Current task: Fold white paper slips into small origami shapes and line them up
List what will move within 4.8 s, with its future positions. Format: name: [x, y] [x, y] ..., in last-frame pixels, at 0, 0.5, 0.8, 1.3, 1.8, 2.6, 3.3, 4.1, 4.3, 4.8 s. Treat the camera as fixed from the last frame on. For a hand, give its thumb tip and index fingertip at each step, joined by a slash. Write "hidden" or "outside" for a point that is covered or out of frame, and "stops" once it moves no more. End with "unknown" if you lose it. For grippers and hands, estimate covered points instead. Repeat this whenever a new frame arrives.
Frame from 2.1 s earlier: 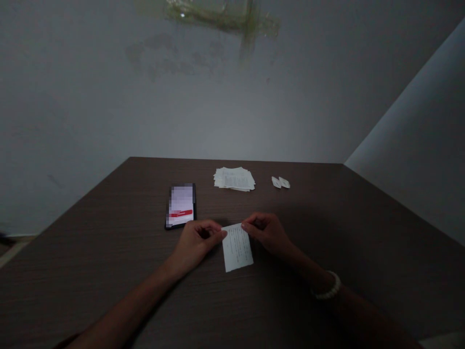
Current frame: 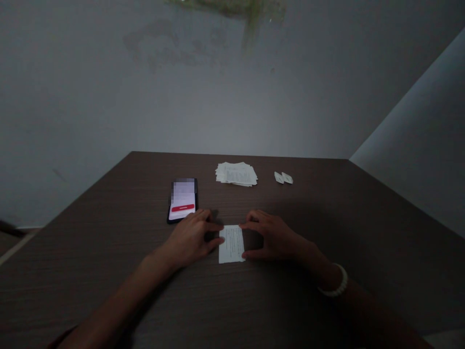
white printed paper slip: [232, 243] [232, 244] [231, 247] [236, 220] [242, 236] [240, 243] [243, 242] [237, 224] [240, 220] [237, 227]
left hand: [222, 241]/[224, 229] [223, 248]/[225, 224] [224, 238]/[225, 234] [216, 230]/[225, 226] [224, 226]/[227, 220] [230, 228]/[232, 230] [232, 227]/[233, 234] [232, 227]/[225, 247] [228, 229]/[231, 227] [226, 226]/[228, 230]
right hand: [246, 259]/[240, 229] [243, 257]/[239, 228] [245, 241]/[245, 230] [252, 210]/[250, 220] [244, 222]/[245, 230] [241, 230]/[243, 237] [245, 220]/[244, 230] [243, 222]/[244, 232] [245, 218]/[246, 228] [249, 213]/[248, 227]

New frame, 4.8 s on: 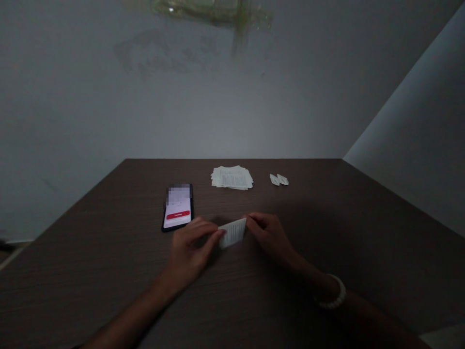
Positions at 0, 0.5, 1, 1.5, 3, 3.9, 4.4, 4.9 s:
white printed paper slip: [232, 233] [235, 242] [226, 249] stops
left hand: [221, 232]/[224, 236] [223, 229]/[223, 230] [218, 232]/[220, 238] [217, 234]/[219, 237] [218, 243]/[218, 237] [224, 256]/[218, 236] stops
right hand: [245, 218]/[245, 231] [240, 227]/[238, 230] [236, 240]/[238, 233] [236, 241]/[233, 234] [242, 257]/[245, 260] [245, 262]/[241, 261] [242, 249]/[233, 240] [247, 259]/[240, 257]

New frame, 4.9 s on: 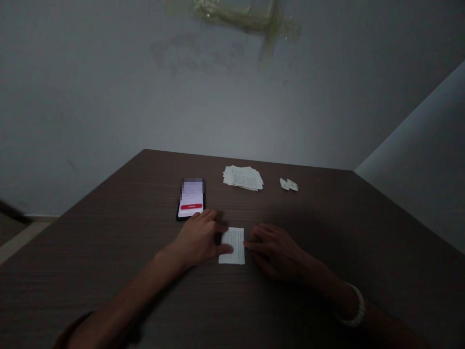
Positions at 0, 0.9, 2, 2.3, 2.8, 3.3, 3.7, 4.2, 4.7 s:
left hand: [233, 252]/[227, 230] [231, 251]/[231, 229] [230, 246]/[234, 240] [232, 244]/[238, 230] [231, 244]/[240, 227] [231, 248]/[241, 227] [234, 256]/[243, 237] [235, 251]/[241, 245] [237, 251]/[244, 248]
right hand: [255, 255]/[248, 252] [253, 257]/[243, 254] [248, 237]/[244, 230] [244, 241]/[244, 229] [243, 240]/[244, 226] [245, 237]/[247, 233] [251, 237]/[245, 235] [245, 239]/[243, 234] [246, 245]/[243, 236]

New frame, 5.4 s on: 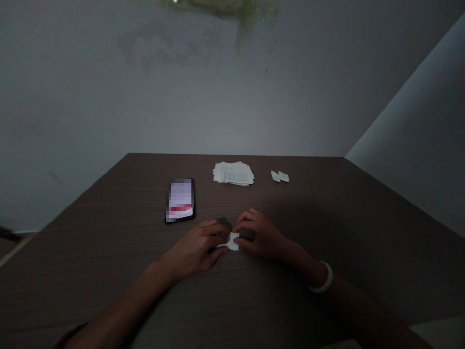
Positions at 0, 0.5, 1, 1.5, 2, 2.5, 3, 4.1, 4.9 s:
left hand: [226, 249]/[232, 248] [227, 250]/[231, 252] [227, 249]/[230, 252] [228, 249]/[229, 254] [228, 249]/[230, 253] [227, 250]/[230, 253] [227, 250]/[229, 251] [223, 243]/[228, 237] [222, 243]/[223, 240]

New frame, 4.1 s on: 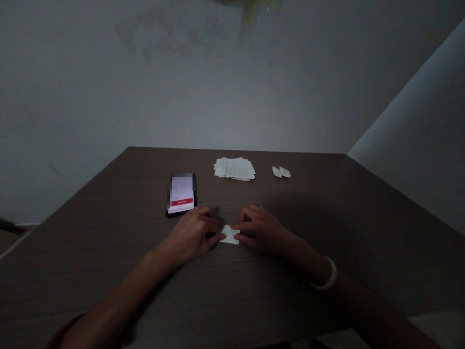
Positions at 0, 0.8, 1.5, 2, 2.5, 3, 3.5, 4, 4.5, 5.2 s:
left hand: [224, 236]/[229, 231] [223, 237]/[224, 234] [227, 239]/[228, 227] [227, 236]/[226, 229] [227, 236]/[225, 229] [229, 230]/[223, 231] [228, 231]/[238, 225] [227, 231]/[225, 232] stops
right hand: [237, 238]/[231, 228] [244, 234]/[236, 227] [245, 233]/[232, 227] [247, 231]/[233, 228] [253, 230]/[244, 229] [244, 228]/[245, 229] [244, 228]/[245, 228] [244, 228]/[245, 227] [248, 228]/[241, 227] [244, 229]/[248, 234]

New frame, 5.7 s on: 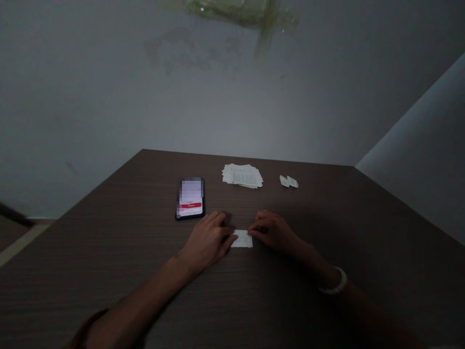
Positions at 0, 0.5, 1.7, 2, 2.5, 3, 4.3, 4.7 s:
white printed paper slip: [242, 238] [242, 239] [241, 238] [241, 234] [240, 229] [241, 227] [245, 234] [246, 233]
left hand: [236, 236]/[232, 237] [236, 237]/[234, 235] [237, 247]/[238, 233] [237, 244]/[235, 234] [237, 245]/[237, 240] [234, 243]/[237, 246] [233, 252]/[242, 247] [234, 248]/[241, 247]
right hand: [250, 233]/[250, 234] [253, 234]/[249, 234] [253, 240]/[253, 243] [253, 233]/[252, 236] [252, 226]/[252, 234] [253, 230]/[249, 215] [253, 241]/[246, 230] [253, 242]/[245, 224]

